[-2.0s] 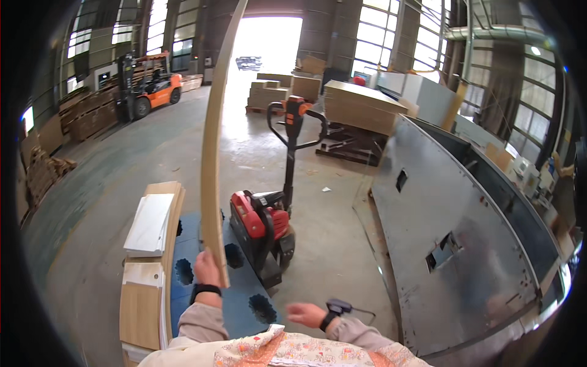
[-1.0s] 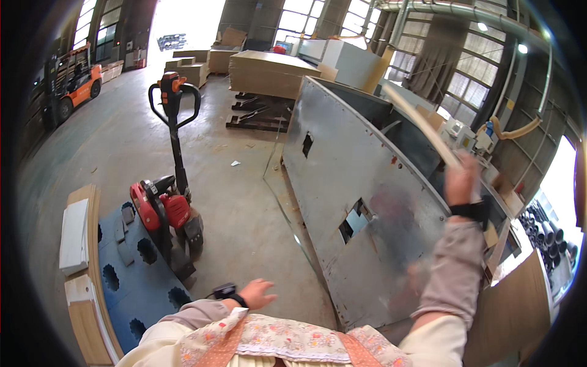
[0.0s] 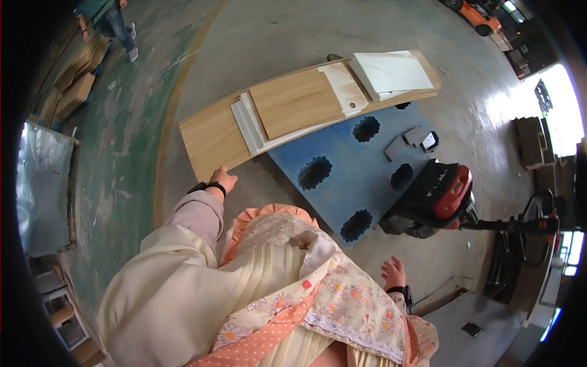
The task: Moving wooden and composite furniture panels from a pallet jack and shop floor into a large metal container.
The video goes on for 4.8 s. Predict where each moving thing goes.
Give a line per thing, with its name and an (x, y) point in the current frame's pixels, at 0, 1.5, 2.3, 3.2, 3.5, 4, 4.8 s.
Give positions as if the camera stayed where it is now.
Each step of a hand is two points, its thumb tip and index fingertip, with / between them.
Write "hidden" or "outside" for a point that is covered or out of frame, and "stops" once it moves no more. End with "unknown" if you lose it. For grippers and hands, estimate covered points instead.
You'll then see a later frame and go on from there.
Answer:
wood-grain panel stacked on a white panel with a hole: (305, 99) (308, 107) (325, 140) outside outside hidden hidden
left hand: (235, 178)/(225, 168) (262, 118)/(251, 108) (299, 121)/(299, 125) (443, 342)/(439, 342) outside (428, 361)/(429, 362) (304, 235)/(311, 219)
right hand: (390, 262)/(392, 258) (299, 153)/(292, 158) (326, 197)/(327, 204) outside outside outside (371, 344)/(385, 341)

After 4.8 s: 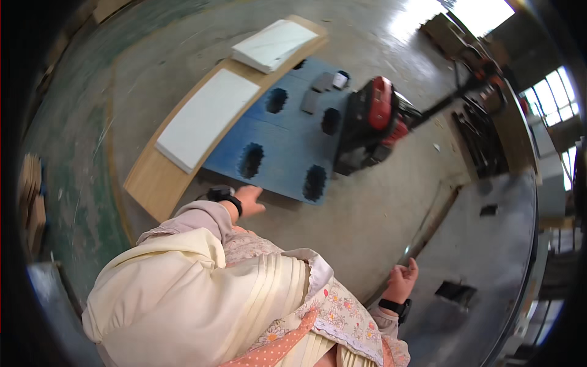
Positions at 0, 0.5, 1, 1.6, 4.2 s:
stack of plain white panels: (207, 117) (210, 118) (219, 129) (262, 145) hidden
left hand: (259, 211)/(258, 195) (165, 157)/(156, 150) (182, 156)/(168, 156) (224, 131)/(229, 137) (183, 202)/(181, 204)
right hand: (388, 271)/(401, 261) (243, 197)/(245, 193) (219, 164)/(220, 172) (283, 169)/(291, 177) (349, 167)/(350, 157)

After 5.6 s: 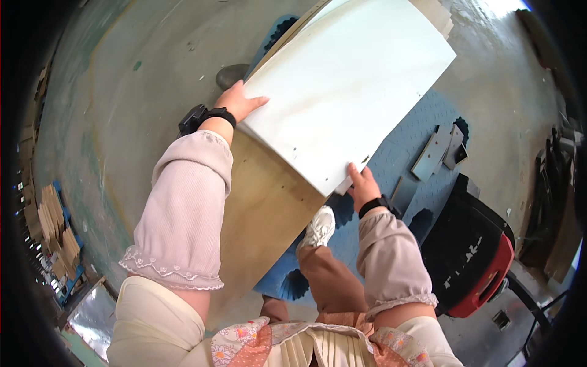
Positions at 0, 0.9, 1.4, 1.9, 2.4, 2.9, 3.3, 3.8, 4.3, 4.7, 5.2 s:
stack of stained white panels: (349, 87) (337, 132) (276, 232) (248, 284) (316, 354) hidden outside outside outside outside hidden
left hand: (264, 98)/(242, 86) (262, 157)/(255, 148) (233, 272)/(232, 257) (210, 253)/(225, 245) (276, 308)/(294, 297) outside outside outside outside (367, 330)/(371, 325) outside
right hand: (352, 164)/(353, 163) (352, 200)/(351, 184) (309, 282)/(311, 260) (307, 335)/(313, 314) outside outside outside outside outside outside outside

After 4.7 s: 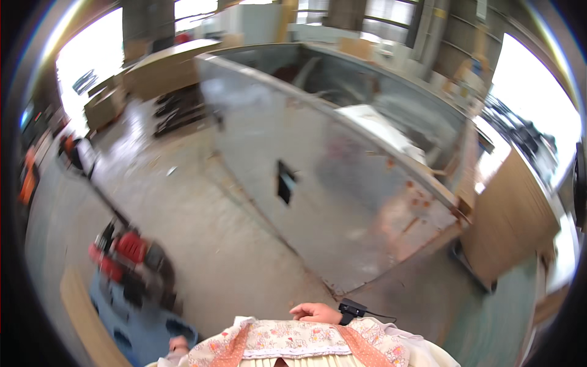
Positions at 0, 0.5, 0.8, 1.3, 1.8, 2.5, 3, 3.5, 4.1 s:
long wide wood-grain panel: (87, 321) (87, 321) (87, 321) (87, 321) outside outside outside outside outside
left hand: (195, 329)/(192, 324) outside unknown
right hand: (301, 319)/(292, 312) outside outside outside outside outside outside (208, 359)/(223, 352) (211, 362)/(232, 360)

